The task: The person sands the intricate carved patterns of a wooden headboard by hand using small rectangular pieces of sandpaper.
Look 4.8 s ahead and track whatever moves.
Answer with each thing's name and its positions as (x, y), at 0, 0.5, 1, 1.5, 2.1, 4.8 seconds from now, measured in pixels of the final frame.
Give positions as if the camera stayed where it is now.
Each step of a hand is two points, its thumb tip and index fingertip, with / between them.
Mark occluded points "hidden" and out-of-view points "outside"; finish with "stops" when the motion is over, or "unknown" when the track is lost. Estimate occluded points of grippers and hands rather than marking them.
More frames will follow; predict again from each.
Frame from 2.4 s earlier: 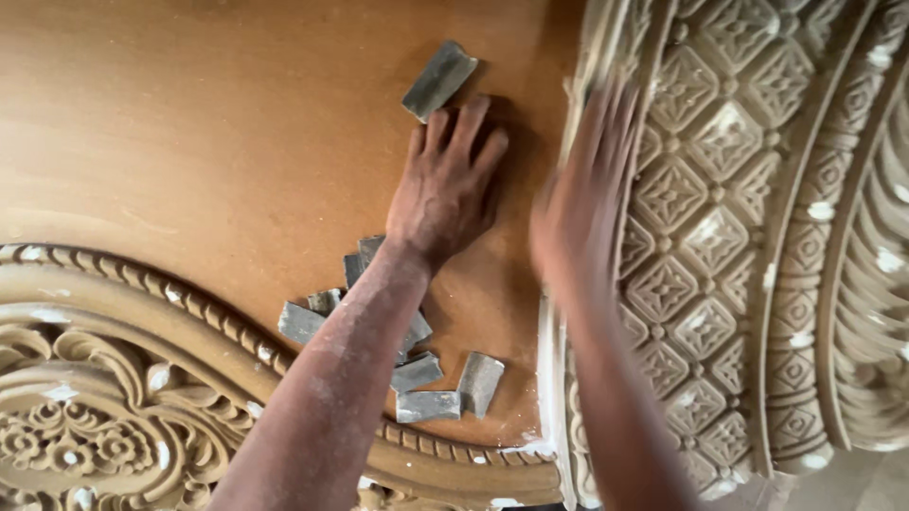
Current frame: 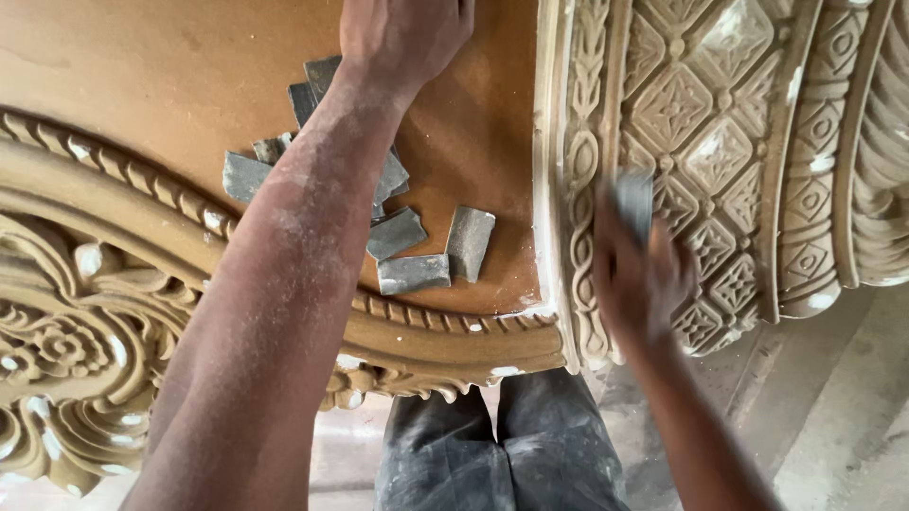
folded gray sandpaper piece: (633, 202) (624, 325) (643, 109) outside outside (607, 307)
right hand: (608, 224)/(607, 193) (603, 335)/(600, 317) outside outside outside (616, 358)/(622, 338)

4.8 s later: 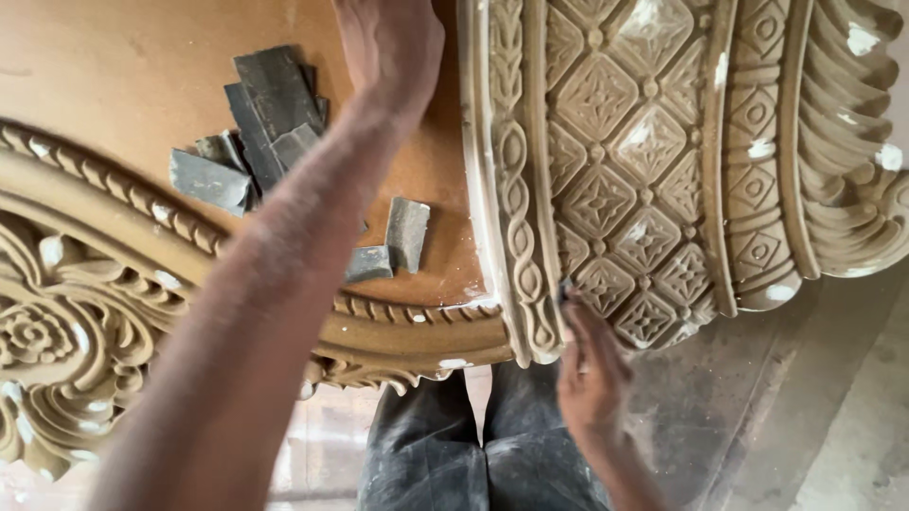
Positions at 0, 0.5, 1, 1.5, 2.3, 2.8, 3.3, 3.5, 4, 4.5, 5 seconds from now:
folded gray sandpaper piece: (565, 292) (544, 144) (530, 99) (512, 46) hidden hidden outside outside (573, 179) (545, 112) (556, 105)
right hand: (574, 343)/(579, 322) (558, 231)/(540, 193) (531, 139)/(515, 99) (518, 98)/(502, 47) outside outside outside outside (595, 187)/(600, 143) (616, 64)/(610, 27) outside

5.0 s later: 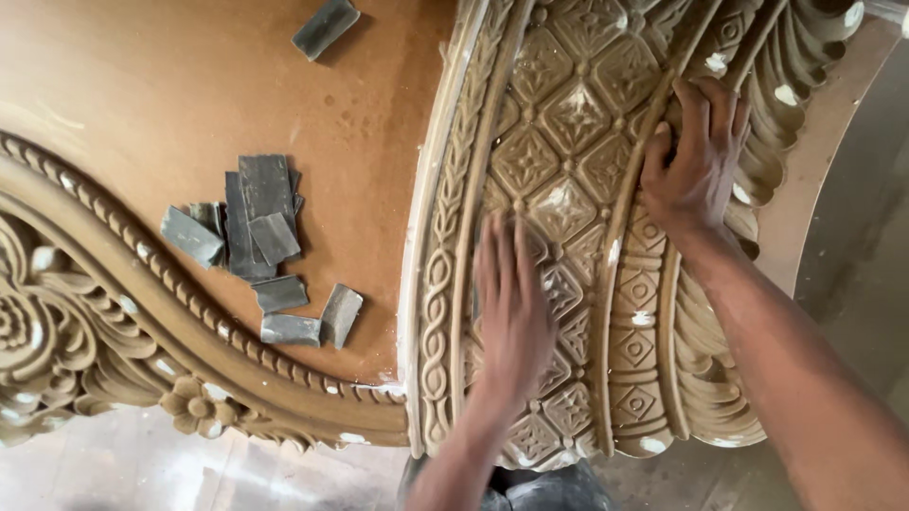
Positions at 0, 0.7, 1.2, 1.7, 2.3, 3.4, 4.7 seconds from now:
folded gray sandpaper piece: (527, 240) (512, 227) (501, 218) (498, 203) (503, 185) hidden hidden
left hand: (528, 270)/(519, 221) (578, 240)/(517, 187) (566, 271)/(507, 216) (565, 250)/(510, 186) (561, 237)/(517, 171) (732, 3)/outside outside

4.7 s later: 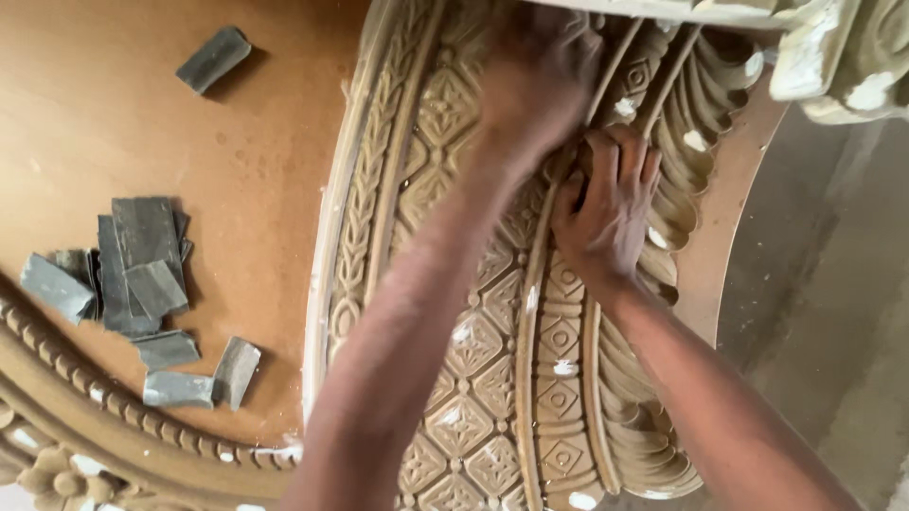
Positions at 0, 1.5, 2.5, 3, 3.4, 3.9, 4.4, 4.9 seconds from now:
folded gray sandpaper piece: hidden hidden hidden (518, 223) (505, 261) (563, 50) (548, 71) (552, 68)
left hand: (580, 19)/outside (572, 81)/(560, 25) (589, 130)/(604, 70) (485, 206)/(526, 168) (475, 226)/(507, 212) (355, 106)/(381, 78) (360, 116)/(381, 82) (354, 121)/(380, 85)
right hand: (581, 186)/(597, 142) (586, 185)/(609, 131) (589, 190)/(615, 132) (580, 199)/(593, 135) (510, 273)/(525, 237) (574, 99)/(576, 49) (552, 111)/(572, 55) (562, 72)/(578, 55)

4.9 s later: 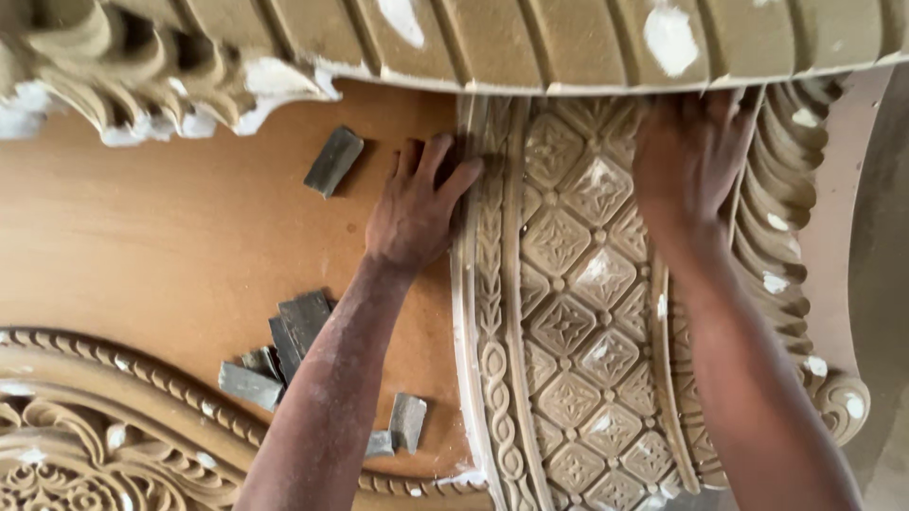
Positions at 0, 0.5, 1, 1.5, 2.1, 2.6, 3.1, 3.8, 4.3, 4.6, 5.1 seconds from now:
folded gray sandpaper piece: (642, 107) (645, 102) hidden hidden hidden hidden hidden hidden (558, 118) (569, 137) (543, 189)
right hand: (651, 107)/(665, 85) (670, 135)/(672, 98) (673, 86)/(662, 76) (651, 94)/(648, 54) (667, 93)/(647, 46) (636, 104)/(623, 75) (627, 139)/(598, 99) (613, 117)/(594, 90) (587, 144)/(571, 99) (600, 143)/(584, 111) (572, 202)/(556, 170)

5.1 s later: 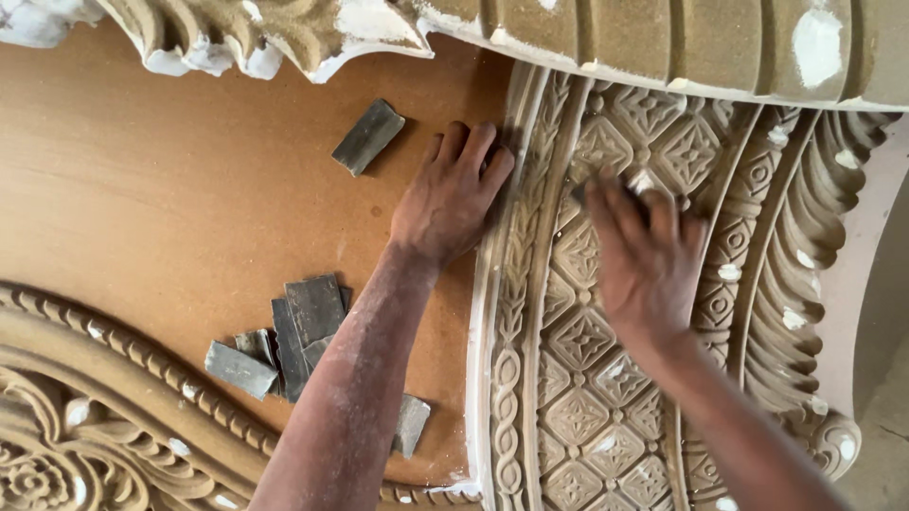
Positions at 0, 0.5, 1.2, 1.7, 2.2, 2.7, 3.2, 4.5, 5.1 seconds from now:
folded gray sandpaper piece: (582, 192) (586, 155) (587, 158) (598, 183) hidden hidden hidden hidden (670, 191)
left hand: (500, 180)/(503, 156) (507, 179)/(506, 153) (498, 188)/(504, 155) (513, 174)/(505, 151) (494, 172)/(510, 141) (492, 167)/(514, 133) (493, 169)/(513, 137) (502, 168)/(504, 146) (482, 174)/(496, 153)
right hand: (611, 209)/(600, 174) (615, 200)/(592, 161) (616, 197)/(586, 167) (627, 218)/(598, 174) (654, 81)/(613, 68) (660, 75)/(612, 62) (672, 85)/(643, 70) (708, 176)/(679, 166) (684, 220)/(685, 185)

